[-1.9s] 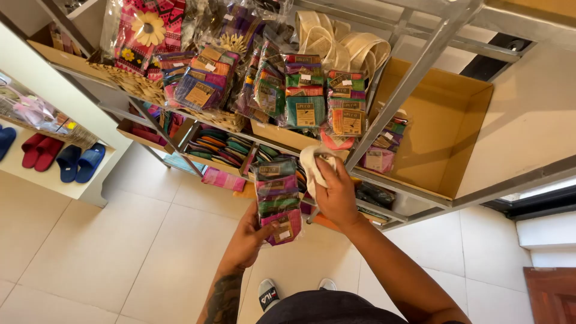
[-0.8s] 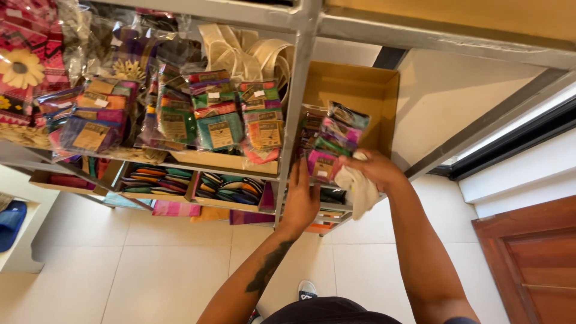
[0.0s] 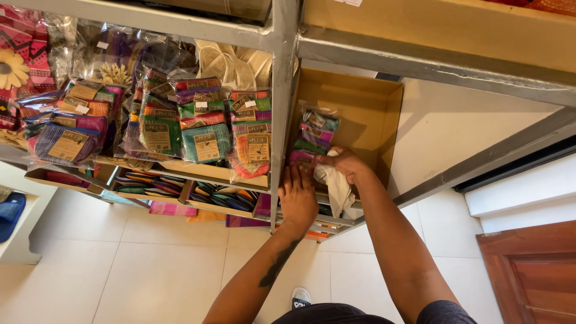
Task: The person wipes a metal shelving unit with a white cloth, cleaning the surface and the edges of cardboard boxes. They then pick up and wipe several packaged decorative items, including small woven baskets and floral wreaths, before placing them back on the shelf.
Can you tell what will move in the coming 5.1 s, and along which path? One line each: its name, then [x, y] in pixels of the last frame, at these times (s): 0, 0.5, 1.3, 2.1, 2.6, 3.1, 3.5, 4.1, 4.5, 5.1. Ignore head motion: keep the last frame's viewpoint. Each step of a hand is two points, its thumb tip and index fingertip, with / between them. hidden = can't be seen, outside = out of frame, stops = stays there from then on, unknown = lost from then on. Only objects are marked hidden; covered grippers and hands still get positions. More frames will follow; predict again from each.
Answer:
white cloth: [337, 187] [332, 190] [275, 238] [259, 252] [250, 233] [152, 268] [153, 240] [330, 255] [341, 195] [328, 191]
pouch pack with pink front: [314, 140] [309, 145] [307, 154] [307, 154] [307, 154] [307, 154] [307, 154] [307, 154] hidden hidden
pouch pack with teal front: [203, 122] [203, 122] [203, 122] [206, 112] [126, 197] [131, 230] [185, 278] [301, 219] [313, 154] [311, 139]
left hand: [309, 190]/[299, 166] [318, 190]/[302, 169] [237, 187]/[240, 186] [205, 155]/[205, 155] [155, 242]/[120, 205] [173, 279]/[159, 250] [194, 297]/[176, 254] [272, 254]/[265, 221] [302, 215]/[300, 187] [308, 192]/[298, 164]
right hand: [316, 159]/[320, 157] [312, 164]/[322, 157] [263, 214]/[267, 207] [247, 229]/[251, 222] [256, 211]/[252, 194] [173, 272]/[142, 263] [178, 257]/[152, 245] [310, 238]/[307, 221] [320, 169]/[326, 158] [313, 156]/[322, 148]

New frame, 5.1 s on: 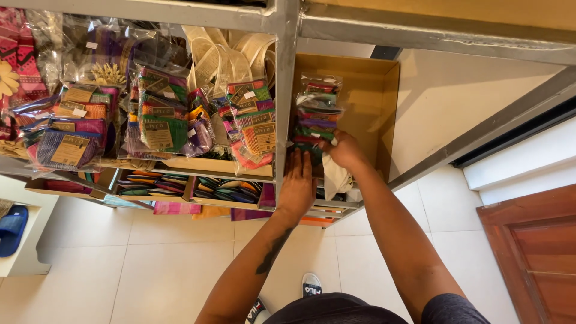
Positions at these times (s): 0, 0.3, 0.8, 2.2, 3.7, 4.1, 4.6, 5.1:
white cloth: [336, 176] [333, 176] [333, 178] [273, 220] [210, 257] [236, 248] [338, 250] [362, 162]
pouch pack with teal front: [316, 126] [313, 125] [316, 124] [311, 143] [311, 143] [311, 143] [311, 143] [312, 129]
pouch pack with green front: [161, 112] [161, 112] [161, 112] [161, 112] [225, 209] [228, 220] [311, 213] [382, 106]
left hand: [316, 179]/[305, 152] [317, 176]/[307, 150] [319, 169]/[311, 142] [251, 203]/[250, 192] [229, 262]/[210, 232] [232, 264]/[216, 235] [295, 248]/[286, 215] [331, 171]/[319, 142]
right hand: [319, 143]/[327, 134] [318, 153]/[327, 140] [321, 142]/[330, 141] [262, 225]/[260, 197] [203, 268]/[197, 253] [230, 260]/[225, 253] [321, 221]/[316, 210] [373, 126]/[401, 114]

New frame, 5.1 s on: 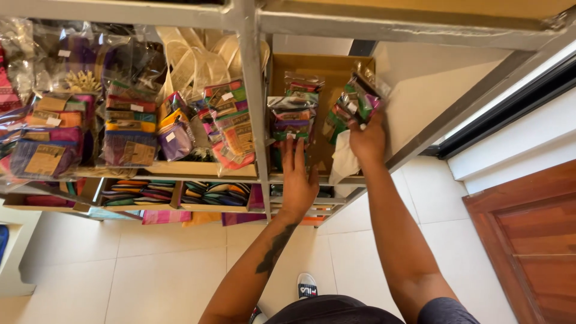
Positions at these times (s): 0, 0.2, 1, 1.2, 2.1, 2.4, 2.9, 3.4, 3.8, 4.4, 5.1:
white cloth: [345, 157] [343, 158] [340, 158] [342, 147] [343, 142] [318, 138] [334, 152] [325, 160] [327, 159] [342, 174] [351, 143]
pouch pack with teal front: [292, 128] [292, 128] [288, 120] [292, 112] [278, 98] [280, 103] [302, 140] [301, 122] [300, 132] [306, 146] [378, 94]
pouch pack with green front: [357, 102] [353, 107] [353, 106] [364, 94] [371, 88] [338, 78] [310, 99] stops
left hand: [314, 168]/[299, 139] [316, 153]/[312, 128] [326, 116]/[329, 90] [341, 86]/[344, 59] [329, 65]/[325, 58] [327, 73]/[327, 57] [318, 156]/[322, 137] [313, 148]/[306, 115] [313, 159]/[304, 126] [314, 172]/[288, 148] [299, 149]/[275, 128]
right hand: [352, 122]/[377, 109] [350, 123]/[366, 111] [345, 124]/[357, 117] [350, 113]/[363, 106] [352, 102]/[363, 92] [322, 95]/[332, 83] [323, 127]/[319, 116] [309, 140]/[306, 127] [313, 134]/[311, 130] [323, 161]/[324, 148] [375, 105]/[381, 93]

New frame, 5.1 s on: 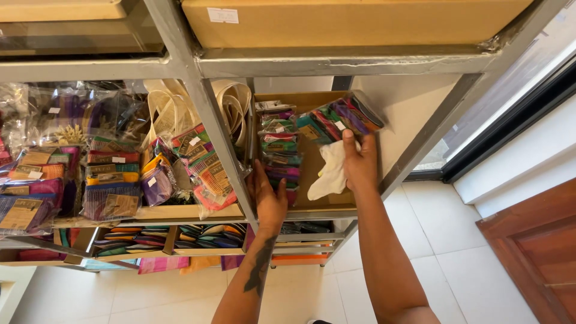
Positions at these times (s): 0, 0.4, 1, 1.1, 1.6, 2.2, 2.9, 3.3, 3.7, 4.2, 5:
white cloth: [330, 171] [328, 183] [331, 166] [332, 159] [324, 156] [308, 150] [328, 210] [313, 212] [318, 210] [309, 255] [190, 281]
pouch pack with teal front: [340, 121] [323, 135] [337, 121] [344, 113] [318, 110] [276, 113] stops
pouch pack with yellow and blue stripes: [112, 179] [112, 179] [112, 179] [112, 179] [112, 179] [112, 179] [112, 179] [112, 179] [112, 179] [112, 179] outside
left hand: [282, 181]/[256, 162] [275, 179]/[261, 161] [286, 187]/[269, 163] [285, 186]/[269, 163] [285, 188]/[259, 156] [283, 190]/[257, 156] [285, 198]/[257, 176] [285, 186]/[257, 170] [284, 189]/[252, 176] [278, 233]/[268, 216] [119, 233]/[107, 235]
right hand: [349, 131]/[354, 119] [327, 145]/[328, 140] [346, 126]/[350, 120] [348, 119]/[362, 114] [321, 116]/[330, 112] [299, 112]/[299, 111] [316, 185]/[317, 179] [296, 184]/[301, 182] [297, 186]/[302, 184] [283, 225]/[292, 220] [165, 256]/[174, 254]

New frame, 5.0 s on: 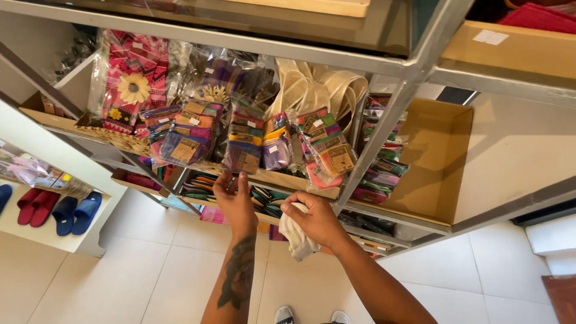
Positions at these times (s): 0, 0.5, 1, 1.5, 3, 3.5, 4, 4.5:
white cloth: [298, 233] [305, 236] [333, 246] [341, 238] [389, 205] [406, 238] [405, 226] [392, 216]
pouch pack with yellow and blue stripes: [245, 139] [248, 139] [296, 199] [349, 212] [383, 161] [386, 165] [386, 164] [377, 168]
left hand: [241, 175]/[229, 174] [245, 170]/[240, 167] [296, 238]/[287, 211] [340, 257]/[339, 235] [377, 190]/[362, 163] [382, 187]/[362, 162] [387, 192]/[363, 162] [381, 193]/[364, 168]
right hand: [283, 205]/[286, 206] [291, 208]/[293, 209] [311, 224]/[307, 208] [333, 253]/[339, 236] [391, 168]/[400, 159] [385, 212]/[392, 199] [392, 203]/[395, 191] [383, 190]/[391, 186]

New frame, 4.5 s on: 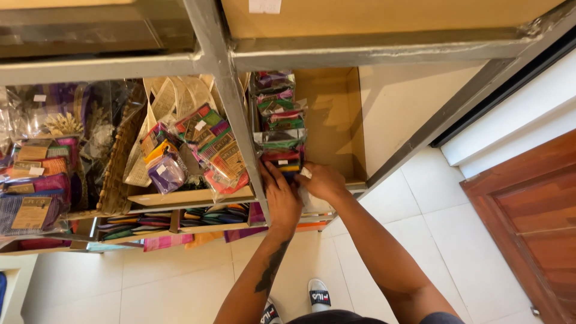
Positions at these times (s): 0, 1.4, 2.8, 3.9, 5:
white cloth: [312, 199] [316, 181] [326, 184] [197, 229] [165, 214]
pouch pack with blue front and orange top: [35, 187] [35, 187] [35, 187] [35, 187] [173, 249]
left hand: [294, 181]/[267, 162] [300, 180]/[272, 143] [307, 187]/[282, 162] [80, 237]/[78, 235] [192, 288]/[177, 261]
right hand: [296, 176]/[304, 168] [306, 142]/[301, 140] [325, 148]/[328, 148] [199, 218]/[189, 212] [170, 226]/[149, 210]

